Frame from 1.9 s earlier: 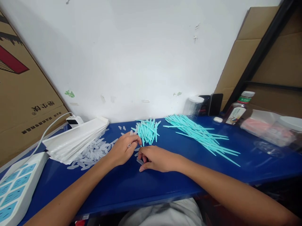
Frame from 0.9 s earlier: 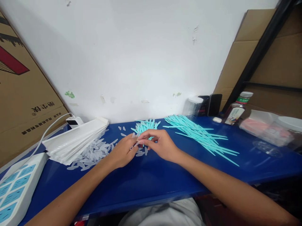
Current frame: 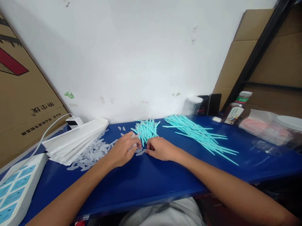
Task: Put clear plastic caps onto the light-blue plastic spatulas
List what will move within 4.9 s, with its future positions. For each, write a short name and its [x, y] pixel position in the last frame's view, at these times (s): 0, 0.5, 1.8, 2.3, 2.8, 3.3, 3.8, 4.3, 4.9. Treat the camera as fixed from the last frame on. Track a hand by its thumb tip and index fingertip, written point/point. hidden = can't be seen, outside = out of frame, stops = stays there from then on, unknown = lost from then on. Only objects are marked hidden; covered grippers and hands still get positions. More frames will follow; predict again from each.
bunch of clear plastic caps: [133, 142] [140, 152] [140, 153] [134, 142] [143, 155] [143, 154] [142, 152] [132, 139] [141, 152]
clear plastic cap: [146, 151] [150, 132] [145, 134] hidden hidden hidden hidden hidden hidden
clear plastic cap: hidden hidden hidden [139, 157] [143, 141] [142, 144] [140, 142] hidden hidden
clear plastic cap: hidden hidden hidden hidden hidden hidden hidden [141, 159] [143, 142]
left hand: [137, 145]/[139, 150] [144, 156]/[143, 161] [144, 158]/[144, 165] [138, 148]/[138, 155] [144, 161]/[145, 166] [146, 160]/[145, 165] [145, 158]/[144, 164] [136, 146]/[136, 153] [146, 158]/[145, 167]
right hand: [146, 152]/[149, 153] [150, 133]/[148, 135] [147, 131]/[148, 138] [141, 160]/[143, 156] [141, 139]/[143, 142] [144, 144]/[143, 146] [144, 139]/[137, 137] [141, 162]/[144, 160] [142, 140]/[144, 140]

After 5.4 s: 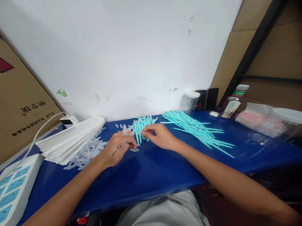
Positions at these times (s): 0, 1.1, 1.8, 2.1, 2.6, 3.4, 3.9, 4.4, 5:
bunch of clear plastic caps: [126, 134] [127, 135] [125, 131] [129, 136] [143, 155] [143, 155] [143, 154] [116, 131] [99, 121]
clear plastic cap: [134, 150] [137, 133] hidden hidden hidden hidden hidden hidden hidden
clear plastic cap: hidden hidden [137, 144] [138, 144] [140, 138] [139, 139] [139, 139] hidden hidden
left hand: [132, 142]/[135, 151] [132, 145]/[136, 154] [128, 140]/[132, 149] [133, 146]/[136, 152] [141, 166]/[143, 166] [140, 167]/[143, 166] [141, 166]/[142, 166] [118, 140]/[122, 142] [105, 127]/[107, 130]
right hand: [142, 133]/[142, 137] [141, 134]/[141, 133] [137, 143]/[137, 141] [139, 147]/[140, 146] [142, 133]/[142, 139] [137, 138]/[139, 141] [141, 140]/[139, 140] [137, 127]/[138, 132] [111, 128]/[114, 124]

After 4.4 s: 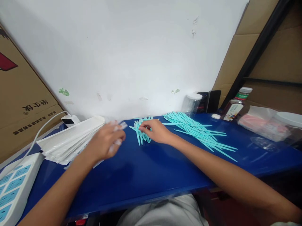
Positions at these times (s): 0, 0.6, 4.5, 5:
bunch of clear plastic caps: [117, 132] [100, 121] [138, 140] [137, 140]
left hand: [120, 141]/[123, 142] [106, 127]/[108, 130] [139, 150]/[141, 154] [138, 149]/[141, 153]
right hand: [138, 128]/[139, 133] [112, 128]/[115, 124] unknown

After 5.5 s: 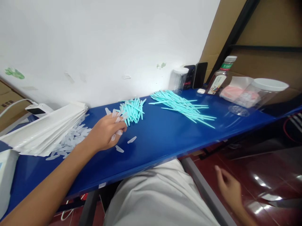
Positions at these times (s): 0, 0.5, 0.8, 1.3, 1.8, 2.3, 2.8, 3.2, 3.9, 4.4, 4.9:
bunch of clear plastic caps: [118, 120] [116, 120] [115, 120] [118, 130] [125, 132] [125, 133] [126, 134] [116, 126] [111, 134] [109, 139] [107, 129]
clear plastic cap: hidden hidden hidden hidden [117, 98] [123, 117] [122, 120] hidden hidden hidden hidden
left hand: [120, 130]/[124, 132] [118, 131]/[123, 132] [117, 130]/[122, 132] [119, 136]/[123, 138] [123, 141]/[126, 142] [123, 143]/[127, 141] [124, 144]/[128, 143] [116, 136]/[121, 136] [117, 141]/[125, 138] [116, 145]/[128, 141] [115, 135]/[123, 132]
right hand: [210, 167]/[209, 169] [171, 186]/[174, 199] [178, 167]/[189, 179] [190, 140]/[186, 147] [119, 99]/[121, 102] [119, 114]/[124, 113] [117, 119]/[121, 118] [124, 108]/[127, 114] [122, 110]/[119, 111] [116, 119]/[118, 114] [121, 107]/[124, 112]

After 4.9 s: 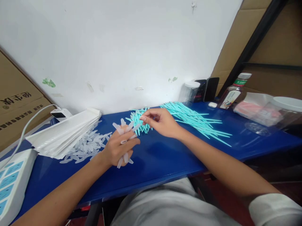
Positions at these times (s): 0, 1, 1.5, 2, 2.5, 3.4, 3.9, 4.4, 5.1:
bunch of clear plastic caps: [125, 138] [118, 126] [120, 126] [122, 128] [97, 114] [118, 124] [114, 122] [111, 121] [110, 121]
clear plastic cap: hidden [137, 153] [142, 122] [137, 124] hidden hidden hidden hidden hidden
clear plastic cap: hidden hidden hidden hidden hidden [116, 172] [116, 172] [116, 172] [105, 172]
left hand: [132, 145]/[139, 143] [125, 134]/[134, 133] [126, 134]/[134, 134] [127, 135]/[135, 137] [105, 118]/[113, 120] [123, 128]/[128, 130] [118, 125]/[125, 127] stops
right hand: [141, 119]/[141, 123] [137, 156]/[133, 154] [141, 126]/[141, 124] [137, 124]/[136, 122] [106, 149]/[104, 136] [142, 139]/[147, 135] outside [132, 199]/[126, 210] [107, 172]/[114, 166]

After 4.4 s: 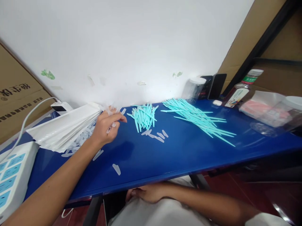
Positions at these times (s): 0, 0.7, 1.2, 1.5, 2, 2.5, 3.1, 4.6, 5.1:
bunch of clear plastic caps: [112, 117] [112, 117] [122, 120] [124, 121] [126, 122] [127, 123] [136, 133] [126, 128] [129, 131]
clear plastic cap: [117, 169] [106, 168] hidden hidden hidden hidden hidden hidden hidden
clear plastic cap: hidden hidden hidden [144, 133] [136, 127] hidden hidden hidden hidden
left hand: [118, 121]/[126, 123] [119, 121]/[126, 123] [129, 128]/[135, 130] [132, 128]/[137, 131] [134, 129]/[138, 132] [135, 130]/[139, 133] [137, 141]/[144, 139] [131, 137]/[143, 134] unknown
right hand: [133, 194]/[127, 204] [108, 168]/[115, 162] [140, 135]/[144, 135] [142, 131]/[148, 134] [143, 127]/[140, 129] [150, 117]/[143, 116] [151, 115]/[150, 116] [149, 119]/[153, 126] [161, 136]/[166, 137]

